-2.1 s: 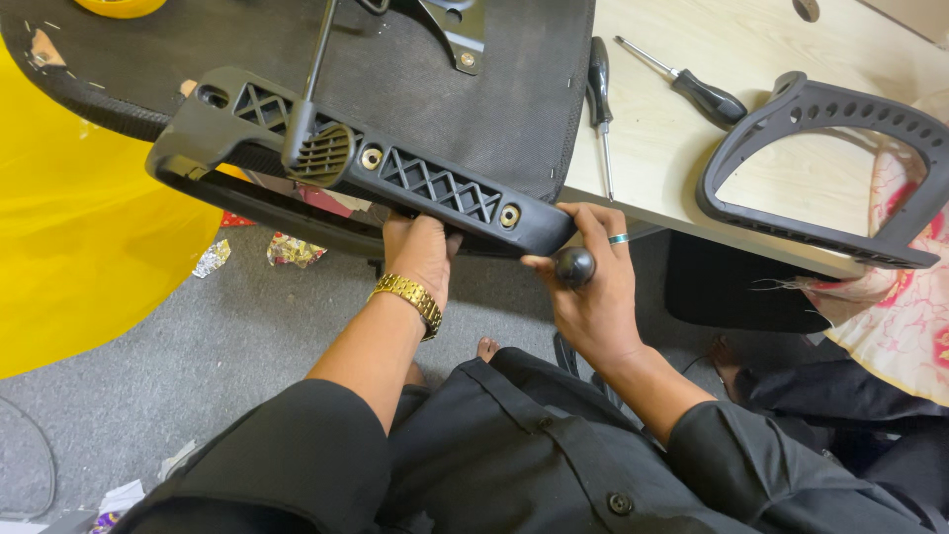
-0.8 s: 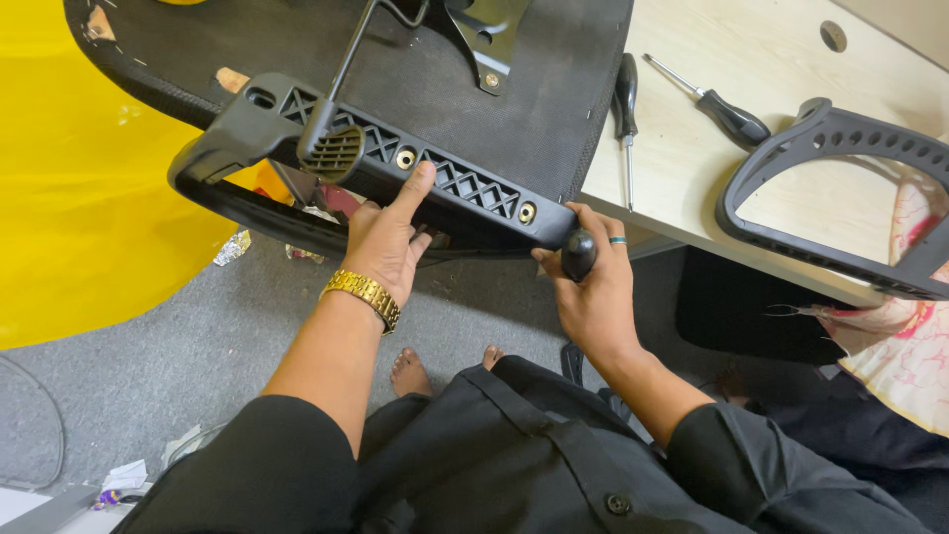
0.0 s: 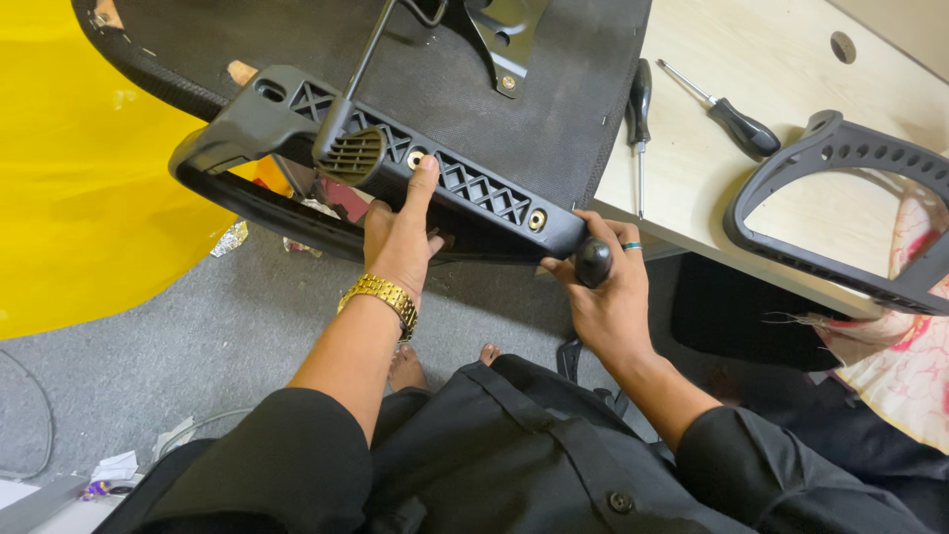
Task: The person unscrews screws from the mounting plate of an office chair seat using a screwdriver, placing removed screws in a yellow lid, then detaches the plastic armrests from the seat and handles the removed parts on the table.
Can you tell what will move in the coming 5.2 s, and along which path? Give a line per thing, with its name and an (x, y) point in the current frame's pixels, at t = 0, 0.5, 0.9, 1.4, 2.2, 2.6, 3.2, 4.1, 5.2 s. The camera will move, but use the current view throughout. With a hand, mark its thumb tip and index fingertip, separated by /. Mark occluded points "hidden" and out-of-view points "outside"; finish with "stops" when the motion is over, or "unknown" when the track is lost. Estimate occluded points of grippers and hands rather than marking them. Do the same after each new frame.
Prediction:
black plastic loop armrest: (394, 175) (390, 182) (371, 166) (357, 193) (237, 331) (312, 413) (420, 413) (554, 405) (750, 347)
long black-handled screwdriver: (593, 264) (569, 279) (553, 270) (522, 314) (529, 372) (534, 345) (550, 368) (750, 384) outside
left hand: (429, 165)/(420, 196) (399, 182)/(401, 180) (368, 175)/(358, 162) (431, 208)/(418, 199) (253, 313)/(267, 301) (217, 341)/(226, 366) (299, 342)/(302, 361) (439, 369)/(441, 394) (526, 337)/(535, 349)
right hand: (544, 265)/(573, 216) (539, 280)/(558, 231) (519, 277)/(537, 222) (497, 320)/(510, 260) (494, 376)/(492, 320) (505, 365)/(503, 309) (520, 391)/(510, 364) (684, 382)/(677, 360) outside

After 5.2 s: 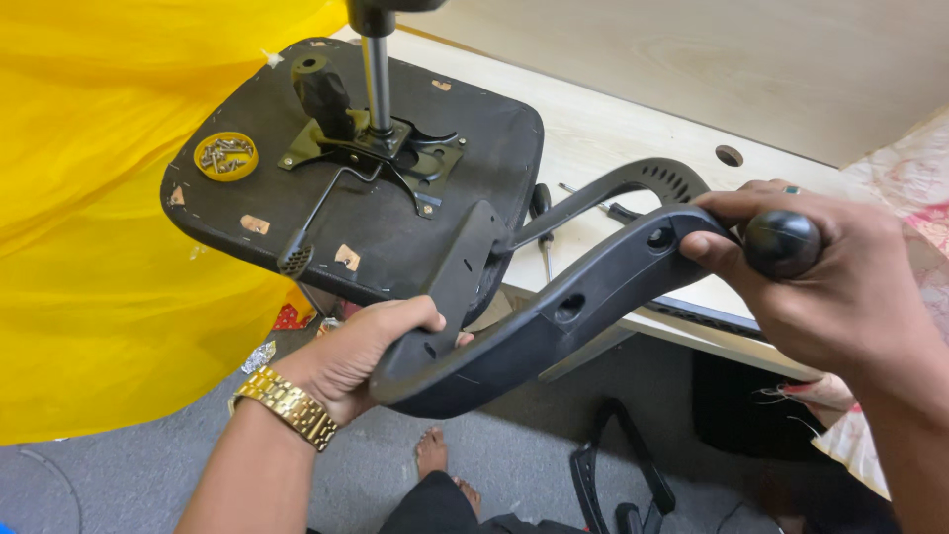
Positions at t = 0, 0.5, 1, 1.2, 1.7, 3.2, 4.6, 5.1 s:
black plastic loop armrest: (549, 297) (557, 204) (571, 162) (579, 155) (564, 150) (579, 98) stops
black plastic loop armrest: (704, 311) (704, 311) (704, 311) (704, 311) (704, 311) (795, 150) (526, 303) (435, 413)
long black-handled screwdriver: (780, 245) (703, 178) (687, 159) (683, 156) (657, 154) (746, 230) (526, 272) (447, 341)
left hand: (436, 315)/(453, 331) (478, 235)/(483, 226) (518, 195)/(496, 156) (528, 190)/(494, 155) (537, 177)/(498, 160) (652, 262)/(647, 254) (414, 395)/(424, 366) (329, 518)/(338, 466)
right hand: (686, 248)/(695, 222) (649, 187)/(648, 174) (652, 167)/(649, 156) (652, 167)/(648, 156) (642, 164)/(639, 154) (692, 178)/(702, 203) (432, 240)/(468, 267) (330, 333)/(375, 352)

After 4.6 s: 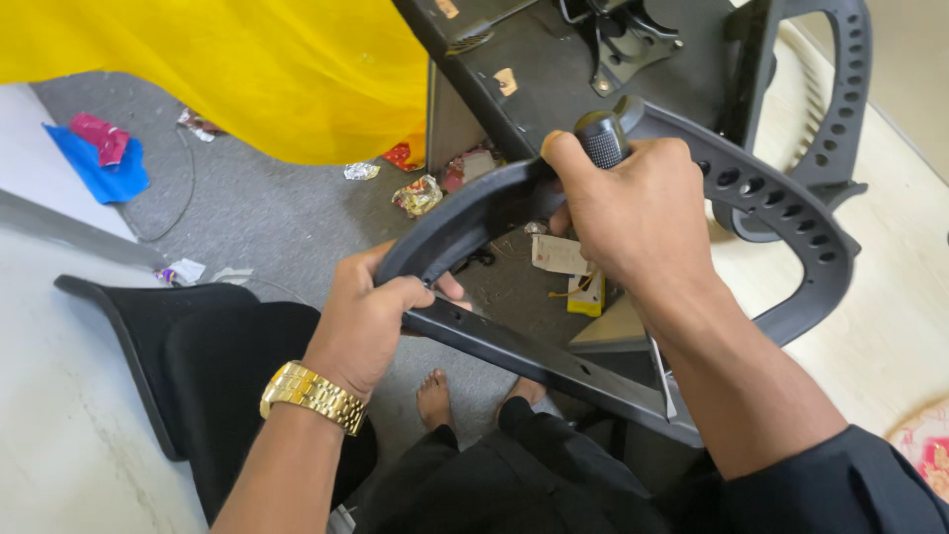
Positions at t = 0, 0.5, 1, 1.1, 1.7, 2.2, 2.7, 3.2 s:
black plastic loop armrest: (623, 274) (400, 341) (312, 364) (306, 344) (348, 258) (350, 199) (354, 166) (324, 148)
long black-handled screwdriver: (630, 252) (496, 259) (379, 343) (390, 363) (447, 257) (435, 215) (437, 187) (492, 159)
left hand: (425, 288)/(453, 269) (271, 333)/(312, 296) (204, 357)/(240, 353) (202, 335)/(236, 342) (186, 144)/(257, 176) (296, 168)/(314, 171) (315, 127)/(338, 136) (263, 110)/(289, 123)
right hand: (560, 144)/(571, 204) (390, 161)/(419, 217) (349, 386)/(409, 380) (362, 412)/(409, 387) (407, 284)/(424, 273) (407, 244)/(432, 239) (402, 209)/(430, 210) (452, 154)/(469, 186)

